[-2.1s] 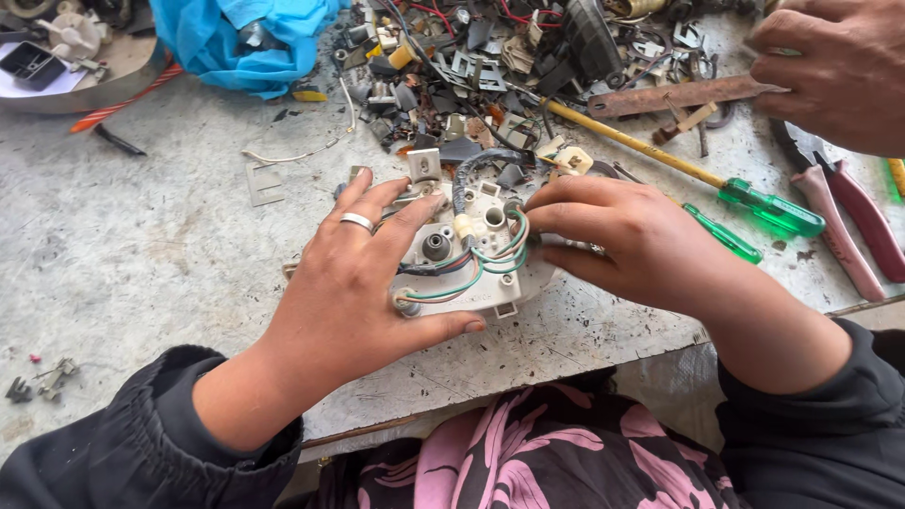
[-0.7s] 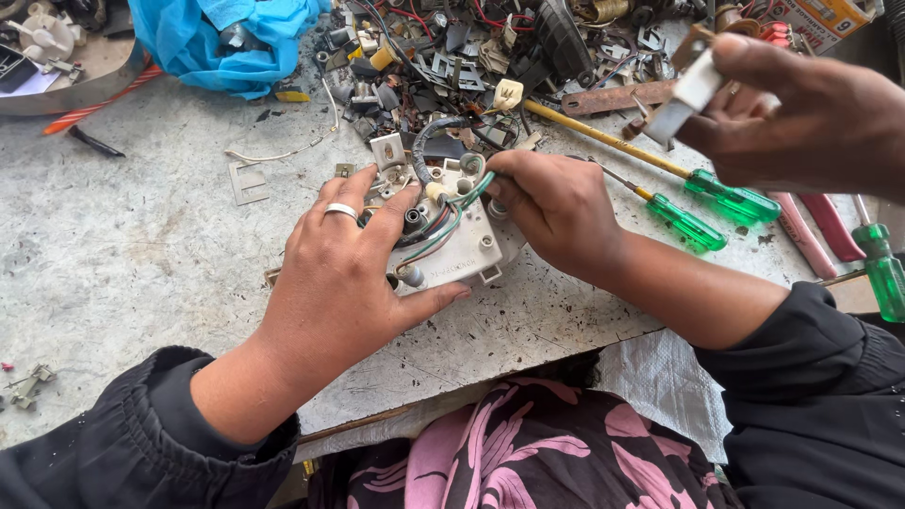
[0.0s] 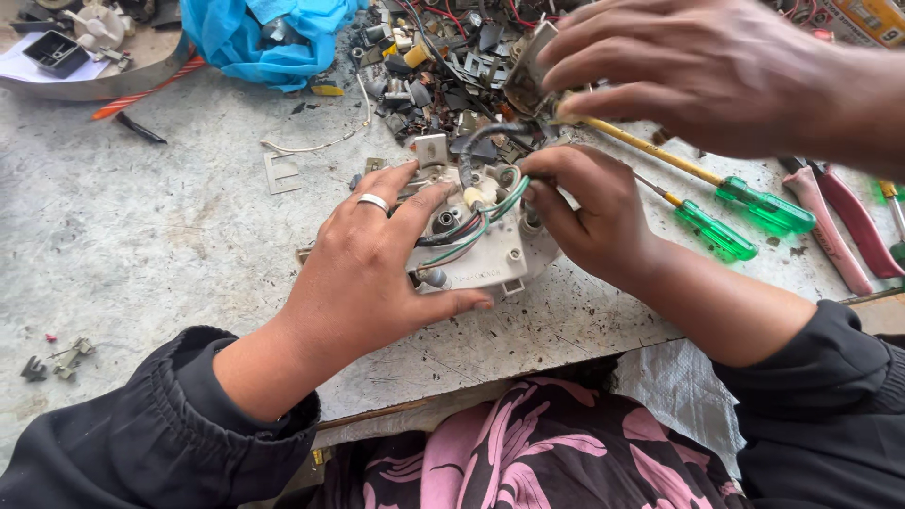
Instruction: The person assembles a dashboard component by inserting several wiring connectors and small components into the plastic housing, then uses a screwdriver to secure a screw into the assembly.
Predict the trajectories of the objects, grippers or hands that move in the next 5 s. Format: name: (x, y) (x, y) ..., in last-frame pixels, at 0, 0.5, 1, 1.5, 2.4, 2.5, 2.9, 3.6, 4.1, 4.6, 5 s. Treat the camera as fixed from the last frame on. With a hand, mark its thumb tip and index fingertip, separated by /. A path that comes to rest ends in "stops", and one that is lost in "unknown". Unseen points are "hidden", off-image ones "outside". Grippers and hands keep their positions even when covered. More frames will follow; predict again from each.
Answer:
white plastic dashboard housing: (464, 240) (453, 259) (464, 274) (464, 277) (458, 274) stops
wiring harness with grey bulb sockets: (478, 209) (460, 188) (412, 133) (474, 205) (472, 206) (477, 204) (478, 206) (473, 201) (475, 212) (471, 220) (471, 225)
left hand: (485, 303)/(441, 183) (411, 223)/(422, 204) (378, 192)/(402, 174) (362, 197)/(383, 154) (385, 264)/(392, 250) (390, 267)/(399, 251) (403, 269)/(416, 253) (402, 277)/(402, 266) (389, 233)/(403, 206) (349, 223)/(396, 206) (369, 246)/(398, 225)
right hand: (531, 186)/(526, 169) (523, 224)/(537, 198) (522, 261)/(503, 221) (524, 258)/(505, 221) (555, 208)/(566, 188) (554, 211)/(567, 188) (553, 201)/(561, 179) (564, 197)/(588, 167) (557, 195)/(576, 158) (547, 203)/(559, 150) (535, 219)/(543, 163)

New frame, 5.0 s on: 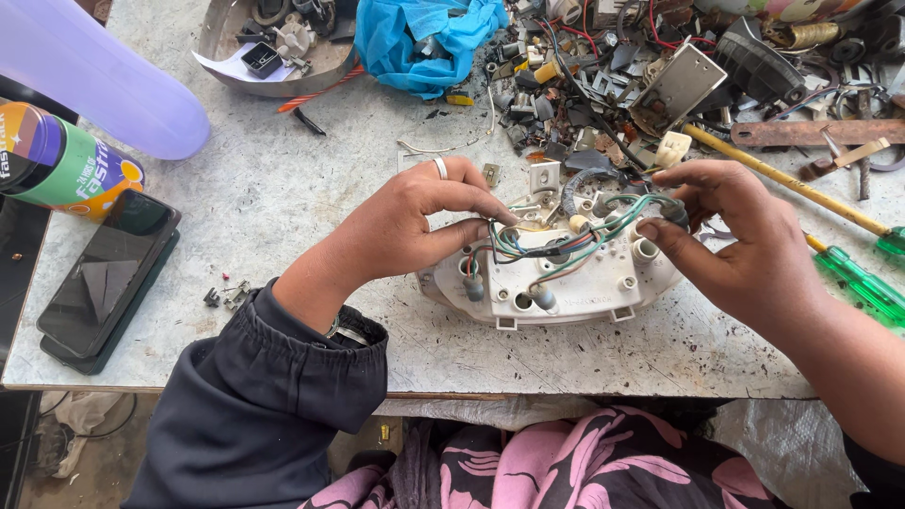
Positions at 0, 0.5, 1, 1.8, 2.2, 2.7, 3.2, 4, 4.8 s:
white plastic dashboard housing: (559, 262) (560, 263) (556, 267) (565, 277) (565, 267) (570, 269) (548, 282) (534, 277) (536, 266)
wiring harness with grey bulb sockets: (580, 230) (583, 234) (580, 239) (586, 242) (587, 228) (577, 209) (566, 197) (558, 165) (561, 185)
left hand: (481, 236)/(510, 221) (486, 207)/(483, 191) (485, 229)/(519, 181) (501, 267)/(523, 237) (500, 242)/(524, 216) (490, 225)/(509, 204) (500, 210)/(510, 192) (489, 198)/(497, 199) (415, 152)/(434, 95)
right hand: (647, 233)/(664, 178) (641, 246)/(641, 192) (642, 247)/(636, 197) (627, 261)/(635, 205) (623, 249)/(634, 193) (632, 245)/(635, 192) (610, 253)/(613, 206) (634, 225)/(630, 198) (676, 208)/(675, 161)

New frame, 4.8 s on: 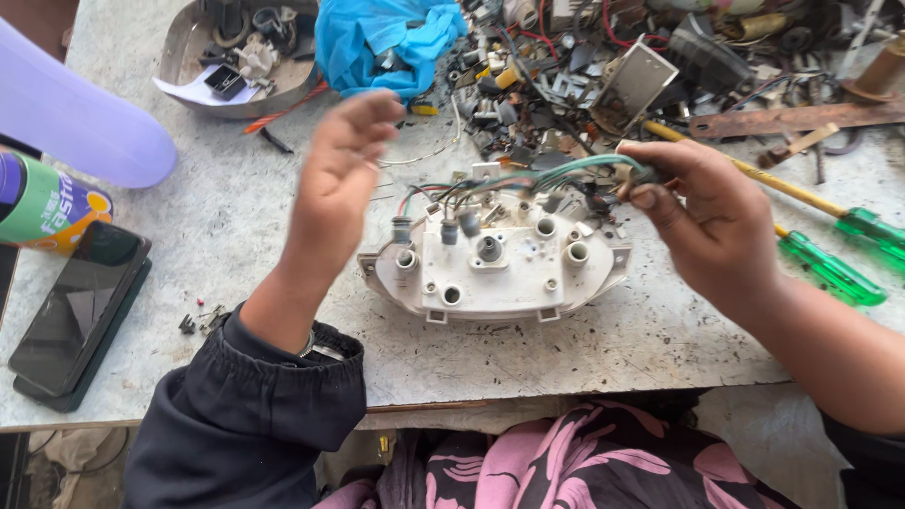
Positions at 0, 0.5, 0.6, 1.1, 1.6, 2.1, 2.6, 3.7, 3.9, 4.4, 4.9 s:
wiring harness with grey bulb sockets: (523, 181) (544, 203) (555, 204) (546, 208) (536, 218) (534, 217) (536, 218) (529, 215) stops
left hand: (377, 161)/(388, 104) (572, 254)/(603, 203) (569, 241)/(605, 211) (586, 273)/(608, 234) (564, 260)/(556, 227) (565, 277)/(589, 243) (558, 279)/(599, 254) (556, 272)/(581, 239) (553, 266)/(571, 243) (579, 280)/(576, 253) (572, 278)/(572, 241)
right hand: (637, 195)/(631, 149) (600, 266)/(625, 225) (603, 269)/(617, 223) (602, 278)/(600, 245) (595, 278)/(601, 256) (595, 284)/(586, 253) (597, 292)/(581, 265) (598, 277)/(586, 248) (597, 284)/(582, 246) (583, 289)/(596, 255) (596, 274)/(604, 246)

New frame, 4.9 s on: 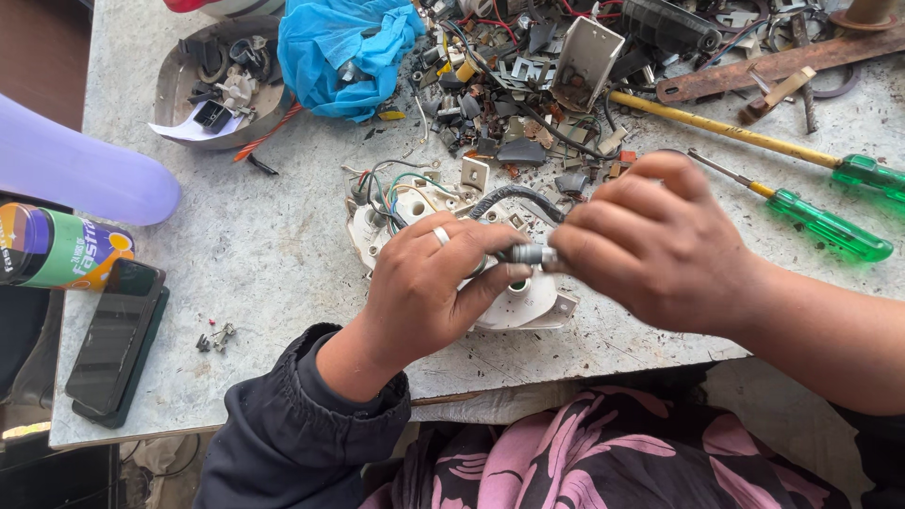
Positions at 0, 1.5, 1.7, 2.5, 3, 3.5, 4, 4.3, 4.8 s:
small glass bulb: (550, 256) (517, 274) (528, 259) (556, 204) hidden hidden hidden hidden hidden
left hand: (523, 275)/(517, 238) (498, 296)/(492, 256) (488, 289)/(487, 256) (450, 286)/(478, 265) (446, 282)/(474, 265) (430, 271)/(460, 253) (446, 279)/(471, 258) (461, 283)/(480, 259) (437, 283)/(480, 269)
right hand: (554, 267)/(556, 238) (538, 286)/(513, 264) (541, 279)/(516, 259) (567, 213)/(535, 184) (544, 233)/(530, 206) (553, 273)/(548, 227) (522, 268)/(495, 232) (524, 270)/(486, 226) (535, 263)/(492, 231)

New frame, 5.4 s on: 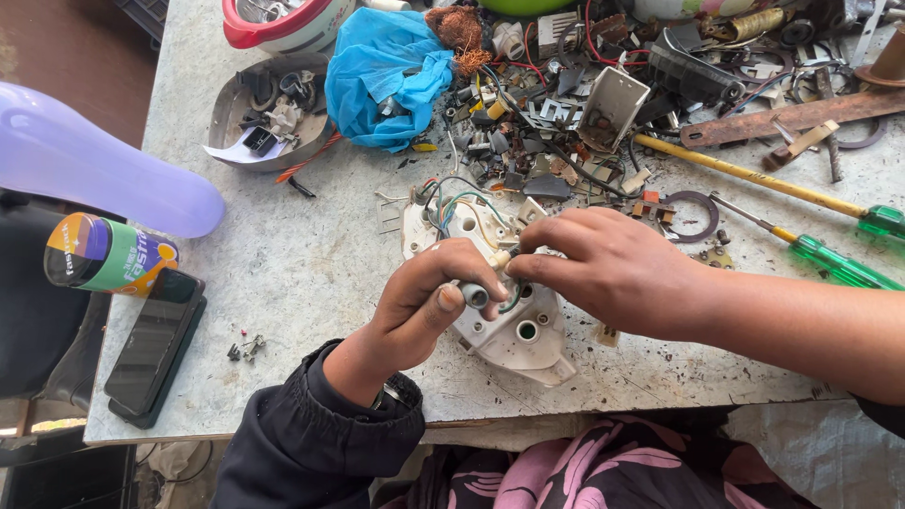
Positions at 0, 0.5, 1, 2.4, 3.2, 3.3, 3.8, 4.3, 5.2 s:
white plastic dashboard housing: (488, 290) (488, 290) (488, 290) (488, 290) (488, 290) (488, 290) (505, 296) (501, 280) (553, 301)
wiring harness with grey bulb sockets: (501, 260) (496, 265) (499, 263) (497, 260) (483, 264) (482, 264) (524, 259) (501, 203) (516, 222)
left hand: (452, 298)/(496, 295) (530, 332)/(509, 281) (525, 319)/(524, 285) (467, 288)/(486, 264) (492, 333)/(454, 205) (491, 335)/(459, 201) (477, 292)/(496, 212) (465, 243)/(467, 209) (517, 295)/(517, 224)
right hand: (555, 288)/(512, 267) (554, 324)/(530, 289) (566, 326)/(549, 289) (585, 248)/(561, 258) (548, 285)/(536, 233) (547, 288)/(538, 233) (586, 240)/(577, 212) (592, 247)/(583, 224) (544, 312)/(547, 273)

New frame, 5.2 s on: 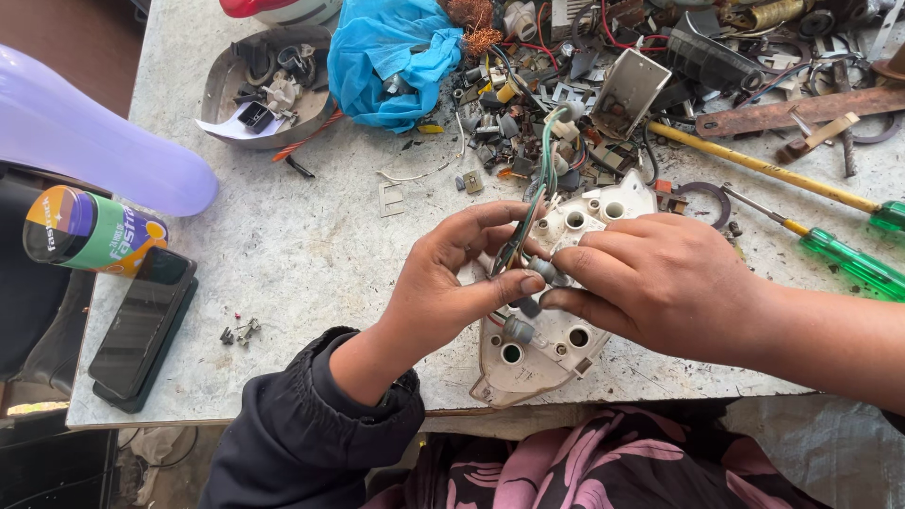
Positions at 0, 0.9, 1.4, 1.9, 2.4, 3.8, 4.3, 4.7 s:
wiring harness with grey bulb sockets: (534, 212) (548, 216) (535, 212) (515, 217) (527, 217) (517, 207) (520, 204) (524, 203)
left hand: (532, 288)/(534, 214) (507, 272)/(537, 219) (500, 248)/(521, 191) (532, 296)/(525, 186) (537, 303)/(543, 207) (536, 295)/(529, 205) (538, 323)/(488, 193) (542, 332)/(533, 277)
right hand: (559, 306)/(565, 266) (622, 249)/(589, 253) (555, 334)/(572, 295) (574, 304)/(571, 274) (575, 306)/(571, 289) (565, 342)/(561, 302) (583, 319)/(588, 275) (576, 324)/(571, 283)

